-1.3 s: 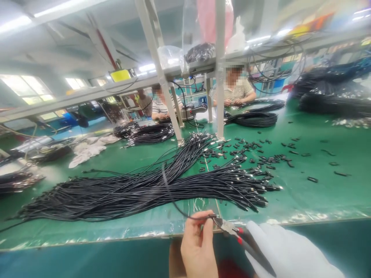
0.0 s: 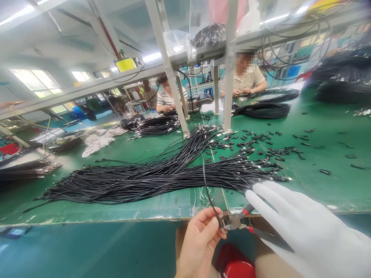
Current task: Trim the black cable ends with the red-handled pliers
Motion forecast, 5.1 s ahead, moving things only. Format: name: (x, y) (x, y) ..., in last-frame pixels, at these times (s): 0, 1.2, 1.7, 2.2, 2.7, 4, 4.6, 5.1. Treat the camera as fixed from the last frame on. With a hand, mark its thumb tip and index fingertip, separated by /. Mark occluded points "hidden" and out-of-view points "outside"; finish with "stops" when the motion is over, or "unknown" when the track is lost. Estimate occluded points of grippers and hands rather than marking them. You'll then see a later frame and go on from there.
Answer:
red-handled pliers: (248, 223) (246, 226) (244, 220) (241, 218) (238, 216) (237, 213) (246, 218) (241, 211)
black cable with connector: (206, 185) (206, 190) (196, 184) (191, 180) (192, 178) (189, 177) (198, 181) (182, 182)
left hand: (220, 217)/(220, 211) (219, 219)/(218, 215) (211, 207)/(211, 210) (211, 204)/(210, 208) (211, 199)/(210, 202) (208, 197)/(207, 203) (220, 208)/(219, 205) (212, 206)/(214, 202)
right hand: (266, 220)/(252, 195) (262, 222)/(259, 220) (254, 228)/(248, 208) (257, 224)/(248, 198) (259, 221)/(249, 201) (248, 214)/(247, 201) (264, 213)/(259, 217) (262, 214)/(251, 202)

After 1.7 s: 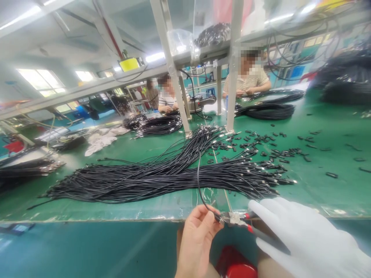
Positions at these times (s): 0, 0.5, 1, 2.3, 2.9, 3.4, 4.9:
red-handled pliers: (248, 222) (245, 220) (242, 218) (240, 215) (250, 220) (245, 213) (258, 217)
black cable with connector: (199, 185) (194, 181) (195, 179) (192, 178) (201, 182) (185, 183) (193, 181)
left hand: (214, 209)/(214, 211) (215, 205)/(213, 209) (214, 200)/(213, 203) (211, 198)/(210, 204) (224, 210)/(223, 206) (215, 207)/(217, 203) (209, 202)/(213, 211)
right hand: (258, 231)/(251, 210) (261, 227)/(253, 201) (264, 224)/(253, 204) (252, 217)/(251, 203) (269, 216)/(264, 220) (266, 217)/(255, 204) (273, 219)/(261, 204)

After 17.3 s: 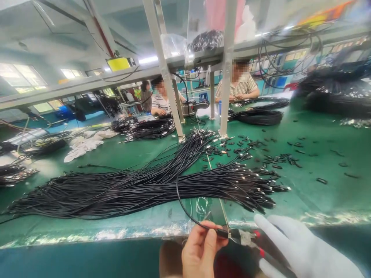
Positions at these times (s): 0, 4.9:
left hand: (217, 227)/(215, 227) (208, 221)/(205, 219)

